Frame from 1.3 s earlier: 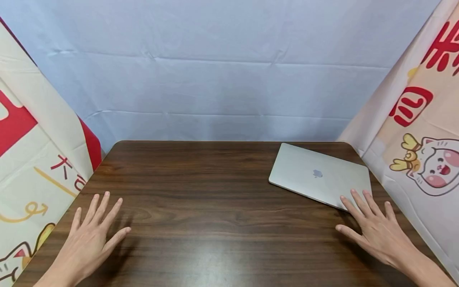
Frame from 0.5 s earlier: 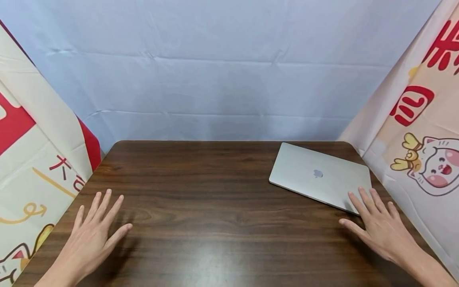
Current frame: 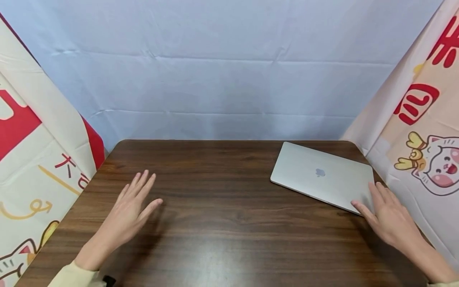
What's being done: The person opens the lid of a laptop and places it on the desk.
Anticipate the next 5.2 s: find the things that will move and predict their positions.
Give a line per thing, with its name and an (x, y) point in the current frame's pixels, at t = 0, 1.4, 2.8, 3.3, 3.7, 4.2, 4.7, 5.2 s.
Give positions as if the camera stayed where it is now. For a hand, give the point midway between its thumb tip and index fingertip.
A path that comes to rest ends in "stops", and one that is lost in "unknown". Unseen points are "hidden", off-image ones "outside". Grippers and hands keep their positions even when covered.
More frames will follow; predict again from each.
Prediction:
left hand: (165, 187) (251, 154) (280, 154) (284, 155) stops
right hand: (367, 190) (383, 181) (376, 187) (375, 187) (374, 189) stops

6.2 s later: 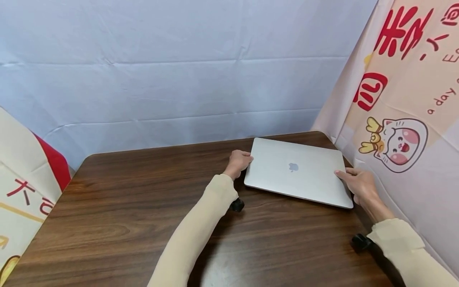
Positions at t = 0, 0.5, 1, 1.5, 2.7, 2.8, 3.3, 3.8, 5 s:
silver laptop: (296, 170) (290, 168) (284, 169) (278, 171) (255, 180) (252, 181) (241, 188) (230, 194) (223, 215)
left hand: (257, 156) (250, 153) (241, 156) (234, 159) (207, 174) (204, 176) (190, 184) (181, 192) (177, 213)
right hand: (346, 169) (341, 168) (336, 166) (330, 165) (306, 168) (303, 168) (290, 173) (280, 179) (274, 198)

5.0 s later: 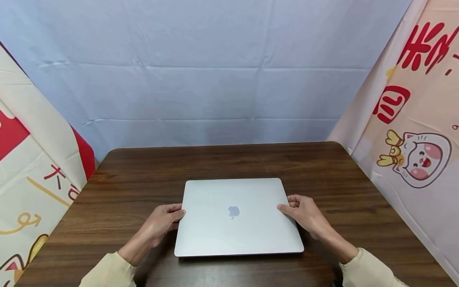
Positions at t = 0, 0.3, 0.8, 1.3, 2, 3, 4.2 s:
left hand: (192, 209) (192, 211) (192, 215) (191, 216) (192, 215) (193, 217) (192, 224)
right hand: (287, 203) (287, 207) (287, 211) (286, 213) (289, 217) (287, 213) (281, 219)

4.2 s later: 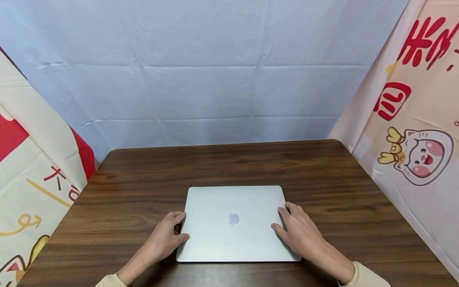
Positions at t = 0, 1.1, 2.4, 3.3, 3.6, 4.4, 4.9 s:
left hand: (192, 224) (196, 235) (196, 241) unknown
right hand: (281, 218) (257, 238) (244, 252) (249, 255) (250, 255) (252, 247) (247, 242)

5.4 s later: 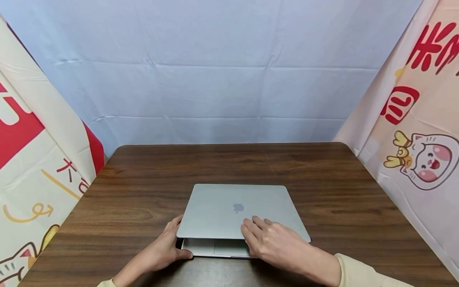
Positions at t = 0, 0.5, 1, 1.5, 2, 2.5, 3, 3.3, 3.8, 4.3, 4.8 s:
silver laptop: (242, 218) (242, 217) (241, 217) (242, 217) (242, 214) (242, 212) (242, 210) (241, 210) (242, 207) (242, 205) (242, 203)
right hand: (253, 232) (254, 221) (257, 204) (255, 190) (253, 179) (253, 172) (255, 171) (253, 168) (253, 163) (251, 157) (251, 153)

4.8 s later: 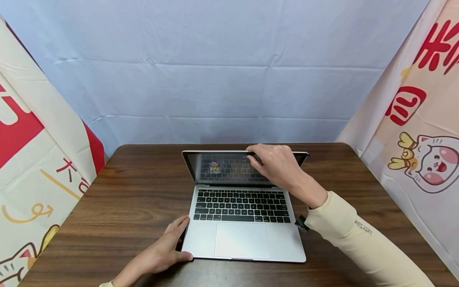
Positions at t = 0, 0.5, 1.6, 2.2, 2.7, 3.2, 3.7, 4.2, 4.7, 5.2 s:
silver laptop: (243, 205) (243, 202) (242, 198) (243, 197) stops
right hand: (252, 154) (252, 150) (251, 139) (251, 135) (251, 133) (251, 132) (251, 131) stops

